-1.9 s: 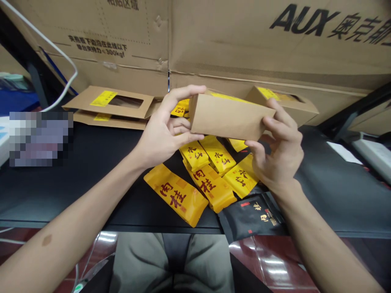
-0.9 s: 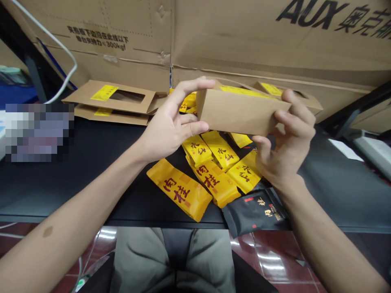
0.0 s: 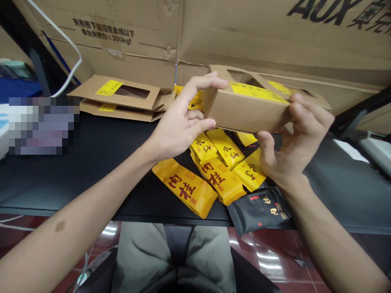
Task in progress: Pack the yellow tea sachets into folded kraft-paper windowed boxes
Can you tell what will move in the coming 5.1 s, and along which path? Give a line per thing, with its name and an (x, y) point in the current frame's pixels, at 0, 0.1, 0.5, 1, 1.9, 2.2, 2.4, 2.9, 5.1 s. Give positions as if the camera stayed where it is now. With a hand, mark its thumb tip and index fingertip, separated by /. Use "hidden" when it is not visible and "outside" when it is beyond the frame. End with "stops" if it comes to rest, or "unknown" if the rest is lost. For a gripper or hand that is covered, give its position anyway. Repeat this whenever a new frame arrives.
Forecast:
kraft-paper windowed box with yellow label: (246, 101) (246, 99) (248, 95) (225, 75) (94, 109) (96, 120) (96, 119) (98, 120) (124, 128)
yellow tea sachet: (251, 172) (251, 172) (251, 172) (251, 172) (251, 172) (251, 172) (251, 172) (242, 157) hidden
black tea sachet: (260, 210) (260, 210) (260, 210) (260, 210) (260, 215) (248, 205) (250, 203) stops
left hand: (216, 128)/(220, 88) (217, 128)/(223, 89) (222, 127)/(225, 83) (208, 88)/(187, 83) (107, 150)/(88, 132) (113, 161)/(96, 138) (113, 161)/(96, 136) (108, 157)/(93, 138) (120, 158)/(108, 138)
right hand: (254, 137)/(291, 103) (254, 137)/(292, 103) (247, 142)/(294, 104) (237, 144)/(259, 122) (266, 202)/(267, 171) (246, 169)/(255, 150) (248, 156)/(252, 141) (248, 148)/(251, 144) unknown

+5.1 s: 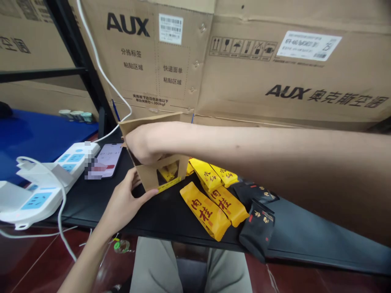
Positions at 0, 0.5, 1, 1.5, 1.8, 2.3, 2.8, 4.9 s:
kraft-paper windowed box with yellow label: (160, 163) (163, 157) (162, 157) (160, 154) (158, 153) (159, 153) (160, 156) (162, 158)
yellow tea sachet: (206, 174) (206, 174) (206, 174) (206, 174) (206, 174) (206, 160) (192, 112) (171, 170)

